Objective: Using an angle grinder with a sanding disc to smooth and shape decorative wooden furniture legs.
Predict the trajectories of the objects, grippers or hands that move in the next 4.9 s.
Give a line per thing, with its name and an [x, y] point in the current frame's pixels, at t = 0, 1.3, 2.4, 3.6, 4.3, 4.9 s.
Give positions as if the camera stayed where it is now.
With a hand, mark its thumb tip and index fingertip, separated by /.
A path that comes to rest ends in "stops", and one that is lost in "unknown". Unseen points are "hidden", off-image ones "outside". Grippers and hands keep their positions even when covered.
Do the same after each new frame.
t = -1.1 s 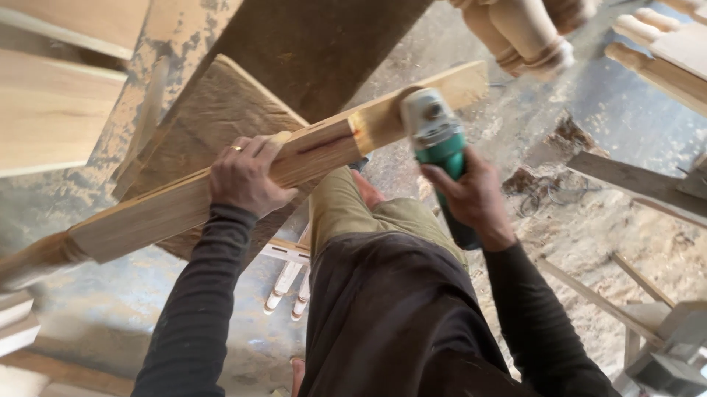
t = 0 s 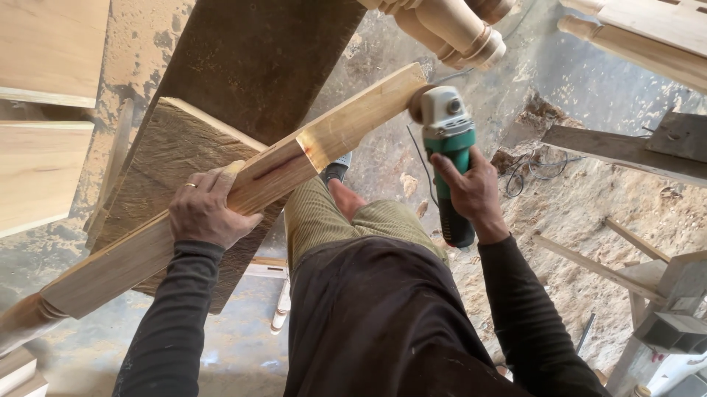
long wooden furniture leg with turned end: [226, 201] [218, 205] [210, 209] [207, 211] [179, 210] [195, 224]
green angle grinder with sanding disc: [450, 160] [439, 141] [379, 176] [395, 167] [455, 210] [423, 211]
left hand: [257, 213]/[232, 174] [257, 214]/[234, 169] [261, 213]/[236, 174] [258, 214]/[236, 167] [229, 199]/[215, 184] [229, 220]/[198, 184]
right hand: [438, 155]/[447, 153] [424, 133]/[432, 134] [361, 185]/[376, 172] [375, 175]/[389, 163] [447, 210]/[452, 203] [413, 208]/[422, 206]

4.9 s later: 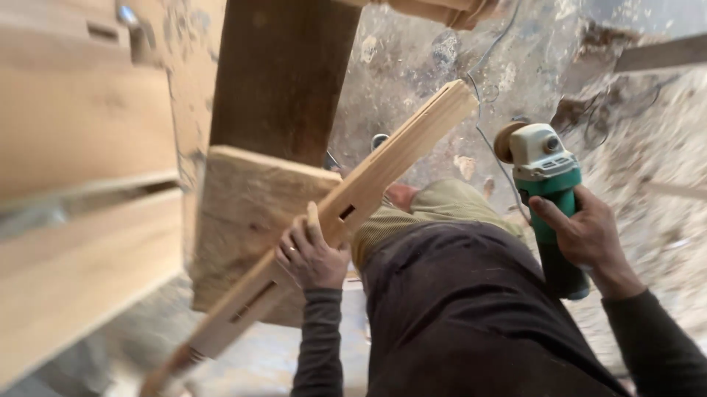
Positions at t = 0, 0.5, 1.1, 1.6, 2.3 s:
long wooden furniture leg with turned end: [312, 240] [330, 254] [313, 224] [316, 230] [295, 189]
green angle grinder with sanding disc: [550, 201] [509, 184] [523, 189] [525, 220] [617, 213]
left hand: [338, 234]/[312, 201] [351, 248]/[317, 224] [351, 235]/[307, 190] [331, 233]/[323, 189] [328, 192]/[324, 145]
right hand: [539, 199]/[545, 196] [492, 194]/[507, 183] [507, 197]/[513, 179] [512, 230]/[515, 210] [617, 225]/[602, 202]

